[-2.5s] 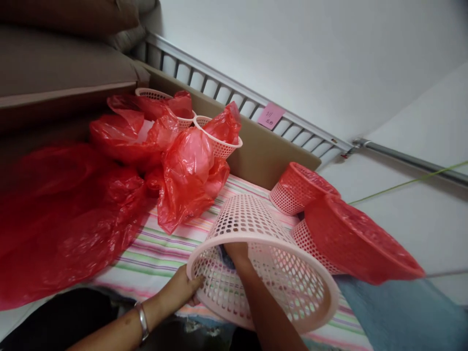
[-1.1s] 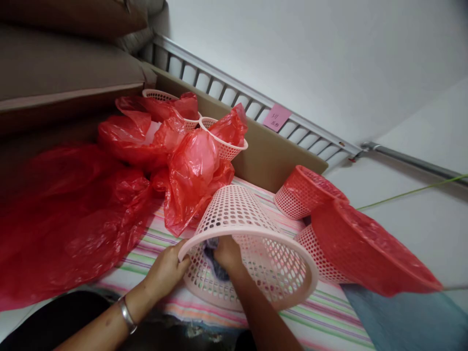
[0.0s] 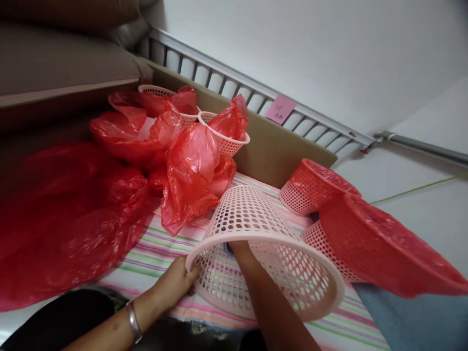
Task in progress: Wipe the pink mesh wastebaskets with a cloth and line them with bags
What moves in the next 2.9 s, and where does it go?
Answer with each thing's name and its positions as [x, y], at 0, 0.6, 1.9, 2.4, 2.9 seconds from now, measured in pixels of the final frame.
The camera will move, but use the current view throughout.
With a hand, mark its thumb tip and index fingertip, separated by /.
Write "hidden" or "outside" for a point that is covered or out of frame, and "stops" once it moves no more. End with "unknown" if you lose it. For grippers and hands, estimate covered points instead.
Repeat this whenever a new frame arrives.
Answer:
pink mesh wastebasket: [257, 250] [264, 283] [263, 262] [267, 263] [268, 262]
blue-grey cloth: [230, 248] [204, 319] [219, 290] [236, 270] hidden
left hand: [202, 265]/[204, 270] [199, 260]/[201, 263] [213, 279]/[212, 284] [211, 278]/[211, 283] [211, 276]/[212, 278]
right hand: [226, 222]/[222, 216] [220, 315]/[214, 289] [226, 275]/[223, 261] [231, 250]/[227, 243] unknown

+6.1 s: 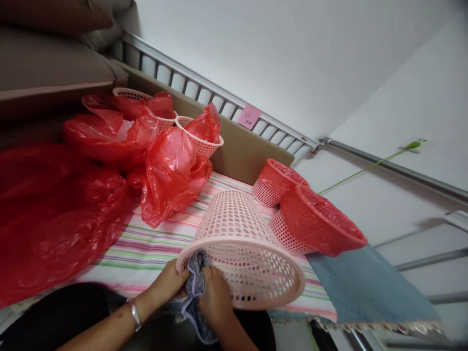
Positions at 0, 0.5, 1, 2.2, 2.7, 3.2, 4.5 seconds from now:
pink mesh wastebasket: [238, 249] [231, 241] [234, 244] [226, 233] [230, 241] [226, 239] [225, 240]
blue-grey cloth: [196, 292] [202, 274] [207, 259] hidden [193, 284] [208, 240] [208, 237]
left hand: [192, 270]/[194, 269] [174, 257]/[181, 257] [195, 267]/[192, 281] [188, 261]/[186, 273] [189, 261]/[191, 266] [175, 252]/[179, 255] [175, 255]/[176, 252]

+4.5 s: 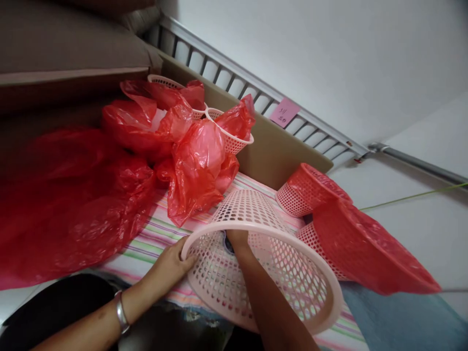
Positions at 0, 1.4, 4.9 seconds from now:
blue-grey cloth: [229, 242] [227, 247] [204, 278]
left hand: [199, 260]/[199, 255] [192, 254]/[196, 261] [207, 270]/[204, 274]
right hand: [227, 219]/[226, 215] [223, 220]/[222, 216] [216, 280]/[212, 265]

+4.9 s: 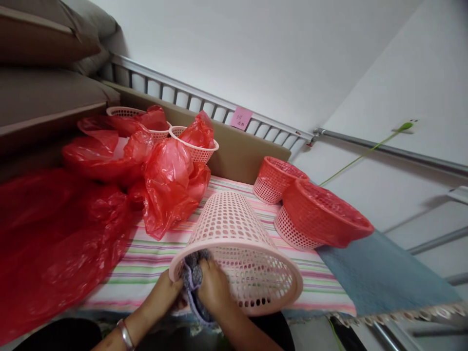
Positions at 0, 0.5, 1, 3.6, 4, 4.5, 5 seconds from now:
pink mesh wastebasket: [234, 252] [230, 246] [230, 250] [222, 241] [220, 246] [222, 248] [221, 244]
blue-grey cloth: [194, 283] [197, 277] [199, 272] [203, 251] [188, 292] [206, 250] hidden
left hand: [192, 272]/[192, 278] [187, 268]/[189, 268] [187, 267]/[190, 266] [171, 263]/[176, 266] [169, 262]/[178, 256] [165, 270]/[177, 263] [168, 267]/[178, 262]

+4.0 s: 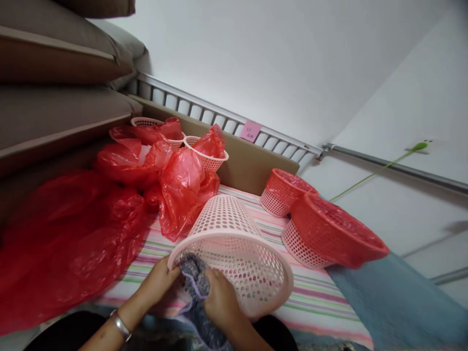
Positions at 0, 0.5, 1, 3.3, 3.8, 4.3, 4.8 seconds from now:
pink mesh wastebasket: [230, 253] [231, 256] [230, 252] [236, 258] [235, 251] [232, 257] [248, 283]
blue-grey cloth: [196, 297] [214, 257] hidden [199, 287] [203, 272] [207, 260] [198, 311]
left hand: [181, 265]/[189, 260] [177, 272]/[188, 267] [179, 270]/[189, 265] [188, 279]/[194, 275] [188, 278]/[194, 275] [185, 279]/[189, 272] [198, 307]/[200, 306]
right hand: [209, 298]/[201, 280] [210, 242]/[206, 235] unknown

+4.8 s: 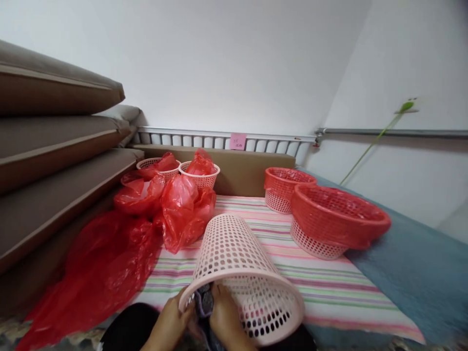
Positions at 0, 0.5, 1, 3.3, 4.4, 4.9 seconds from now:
pink mesh wastebasket: [238, 277] [246, 265] [240, 258] [247, 269] stops
blue-grey cloth: [205, 310] [218, 278] [228, 257] [218, 290] [222, 280] [223, 276]
left hand: [195, 300]/[199, 301] [200, 271]/[208, 259] [211, 280]/[212, 297] [204, 284]/[208, 267] unknown

